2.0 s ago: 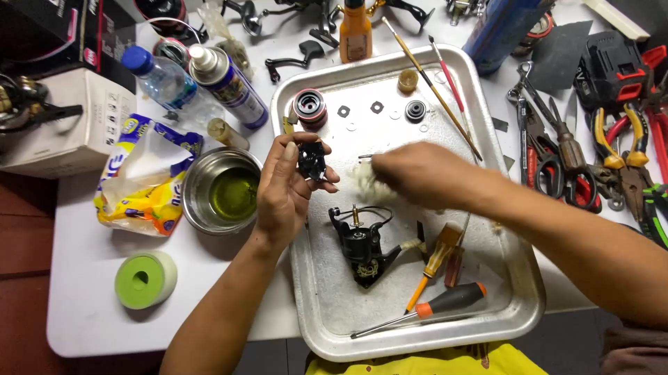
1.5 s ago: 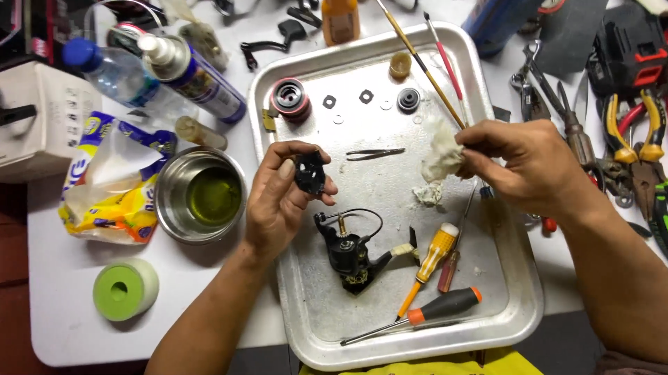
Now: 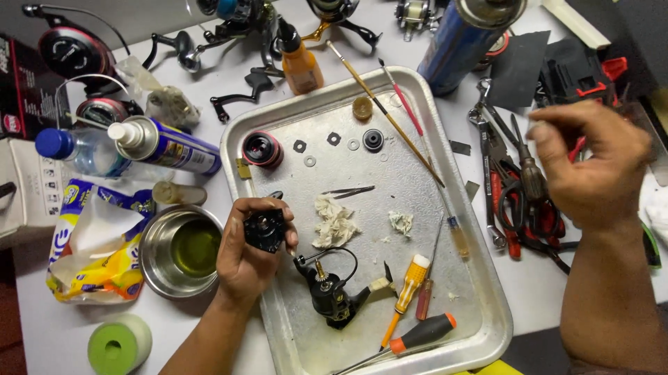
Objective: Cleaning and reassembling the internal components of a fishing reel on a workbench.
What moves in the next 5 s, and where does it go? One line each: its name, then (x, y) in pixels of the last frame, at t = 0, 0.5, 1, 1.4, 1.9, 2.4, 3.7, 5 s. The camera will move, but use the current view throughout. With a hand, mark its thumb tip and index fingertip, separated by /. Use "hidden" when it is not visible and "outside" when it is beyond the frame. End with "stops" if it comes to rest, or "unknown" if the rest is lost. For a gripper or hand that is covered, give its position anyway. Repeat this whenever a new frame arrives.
black reel side cover: (265, 229) (260, 223) (259, 212) (265, 213) (264, 209) (263, 217) (261, 210) (262, 222)
metal tweezers: (349, 192) (349, 192) (349, 192) (349, 192) (349, 192) (349, 192) (349, 192) (403, 158)
brown-handled screwdriver: (530, 175) (530, 175) (530, 175) (530, 175) (540, 155) (554, 141) (515, 133) (515, 133)
left hand: (237, 220)/(269, 211) (233, 214)/(261, 203) (231, 206)/(261, 196) (237, 206)/(264, 196) (238, 199)/(268, 191) (237, 207)/(264, 197) (234, 201)/(262, 189) (230, 212)/(262, 198)
right hand: (539, 121)/(534, 118) (569, 103)/(571, 99) (647, 76)/(645, 79) (516, 173)/(537, 124) (531, 172)/(525, 134) (548, 154)/(579, 109) (419, 278)/(410, 261) (417, 167)/(411, 154)

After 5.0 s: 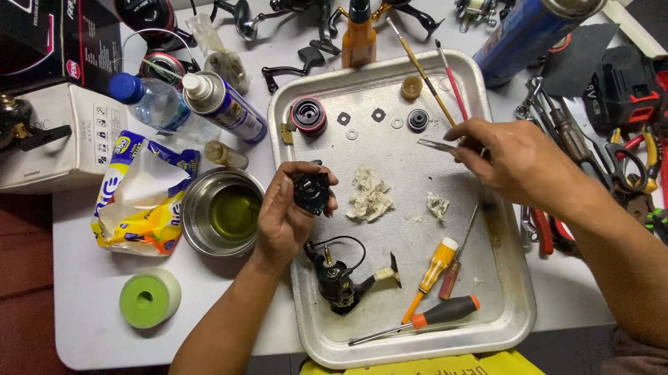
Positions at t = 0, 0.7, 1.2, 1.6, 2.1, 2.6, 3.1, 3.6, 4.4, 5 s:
black reel side cover: (311, 192) (358, 184) (376, 174) (368, 164) (370, 164) (374, 168) (366, 159) (367, 166) (363, 163) (367, 168)
small stained tissue wad: (437, 206) (430, 202) (392, 142) (392, 154) (396, 160) (401, 154) (398, 149) (398, 147) (390, 142) (396, 149)
metal tweezers: (447, 148) (439, 196) (416, 153) (422, 142) (413, 153) (414, 151) (416, 150) (415, 150) (415, 145) (411, 150)
left hand: (283, 178)/(313, 169) (357, 154)/(377, 158) (395, 151)/(395, 159) (398, 168)/(387, 165) (404, 170)/(391, 166) (390, 156)/(392, 154) (392, 161)/(386, 155) (386, 158)/(384, 155) (384, 154)/(379, 151) (390, 161)/(386, 163)
right hand: (463, 157)/(457, 143) (448, 213)/(442, 198) (410, 159)/(402, 146) (432, 151)/(422, 135) (428, 158)/(418, 142) (429, 149)/(413, 142) (429, 159)/(420, 144) (416, 160)/(418, 139) (418, 156)/(421, 137) (420, 154)/(411, 140)

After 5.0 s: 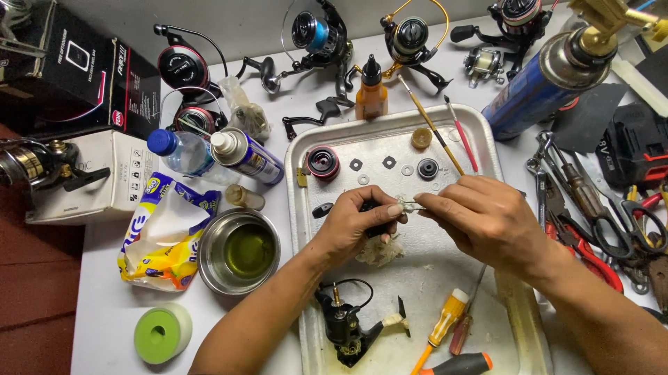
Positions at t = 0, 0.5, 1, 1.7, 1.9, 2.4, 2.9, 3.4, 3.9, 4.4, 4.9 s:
black reel side cover: (376, 217) (382, 216) (388, 208) (383, 213) (383, 213) (380, 207) (380, 204) (377, 202) (379, 201) (380, 202) (384, 207)
small stained tissue wad: (403, 203) (398, 198) (400, 202) (384, 208) (387, 199) (384, 200) (382, 195) (383, 201) (388, 201) (389, 193) (386, 190)
metal tweezers: (416, 206) (419, 197) (420, 205) (397, 210) (399, 210) (404, 208) (399, 202) (398, 207) (402, 205) hidden hidden
left hand: (398, 211)/(394, 211) (384, 193)/(394, 179) (373, 239)/(393, 164) (375, 240)/(388, 157) (374, 243)/(388, 163) (368, 238)/(378, 152) (370, 235)/(381, 155) (367, 233)/(376, 156) (370, 235)/(375, 157) (376, 238)/(379, 158) (381, 244)/(382, 161)
right hand: (426, 208)/(417, 195) (425, 197)/(423, 195) (422, 203)/(417, 198) (404, 207)/(398, 207) (400, 206)/(392, 202) (414, 207)/(414, 205) (407, 203)/(408, 200) (402, 213)/(399, 206) (406, 212)/(410, 207) (402, 203)/(412, 204) (399, 197)/(399, 191)

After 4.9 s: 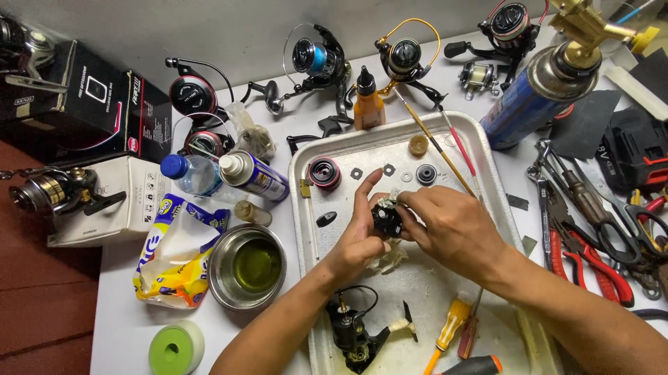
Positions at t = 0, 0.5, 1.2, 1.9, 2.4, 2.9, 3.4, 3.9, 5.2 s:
small stained tissue wad: (387, 203) (384, 208) (382, 211) (381, 218) (389, 228) (393, 201) (387, 218) (385, 219) (393, 212)
metal tweezers: hidden hidden hidden hidden hidden (423, 201) (400, 220) hidden (406, 218)
left hand: (385, 256)/(382, 175) (378, 256)/(385, 176) (372, 258)/(379, 167) (372, 258)/(384, 170) (376, 253)/(382, 168) (368, 217)/(389, 169) (373, 223)/(394, 175) (379, 212)/(393, 177) (386, 235)/(398, 180)
right hand: (400, 210)/(400, 204) (399, 217)/(394, 208) (402, 219)/(396, 211) (399, 223)/(388, 224) (402, 251)/(391, 248) (423, 210)/(421, 195) (406, 230)/(403, 215) (402, 233)/(398, 220) (410, 225)/(401, 208)

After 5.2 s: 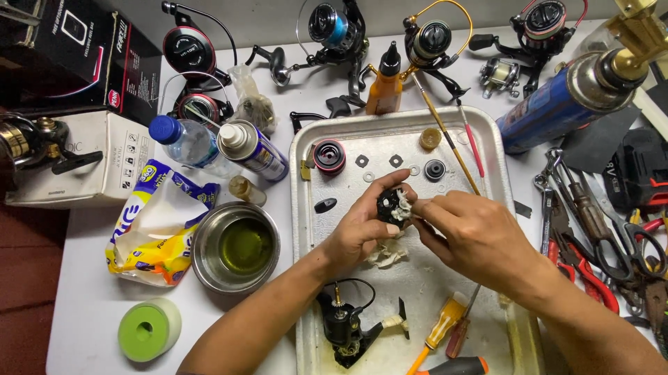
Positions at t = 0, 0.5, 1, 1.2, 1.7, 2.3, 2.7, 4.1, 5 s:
small stained tissue wad: (401, 206) (401, 194) (397, 195) (398, 194) (399, 203) (396, 204) (393, 199) (441, 175) (420, 205)
metal tweezers: (414, 214) (422, 201) (414, 206) hidden hidden hidden hidden (470, 180) (454, 209)
left hand: (394, 230)/(410, 173) (398, 227)/(408, 170) (403, 233)/(406, 167) (398, 234)/(400, 169) (394, 239)/(399, 166) (390, 236)/(395, 158) (383, 240)/(390, 156) (391, 201)/(404, 159) (393, 209)/(404, 158)
right hand: (417, 222)/(411, 203) (414, 204)/(412, 197) (410, 209)/(407, 199) (412, 207)/(409, 203) (408, 219)/(407, 209) (416, 214)/(415, 209) (413, 211)/(414, 208) (465, 189)/(465, 173) (433, 215)/(433, 213)

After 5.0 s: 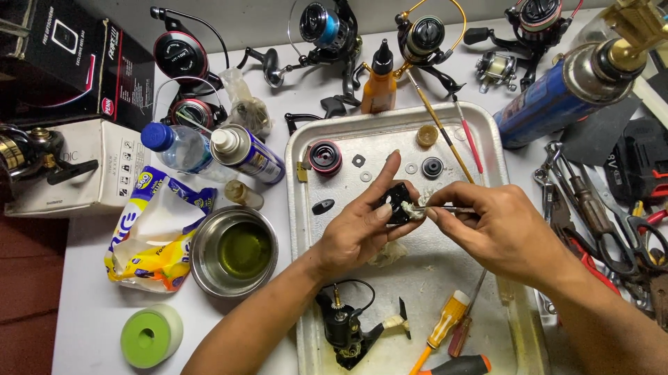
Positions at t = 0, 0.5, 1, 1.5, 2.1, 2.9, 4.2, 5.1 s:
black reel side cover: (396, 204) (403, 207) (403, 211) (400, 219) (404, 223) (398, 220) (391, 209) (391, 205)
small stained tissue wad: (416, 206) (411, 200) (411, 203) (427, 205) (405, 208) stops
metal tweezers: (451, 209) (447, 205) (446, 202) (459, 203) (425, 213) hidden hidden (414, 212)
left hand: (389, 212)/(400, 159) (413, 235)/(412, 185) (416, 239)/(410, 192) (383, 233)/(416, 189) (389, 220)/(416, 198) (383, 201)/(410, 204) (376, 187)/(406, 191) (384, 188)/(393, 184)
right hand: (430, 216)/(430, 214) (429, 209)/(429, 203) (429, 205)/(426, 206) (451, 216)/(446, 200) (418, 224)/(421, 204) (425, 229)/(430, 235) (423, 220)/(414, 216) (432, 213)/(421, 212)

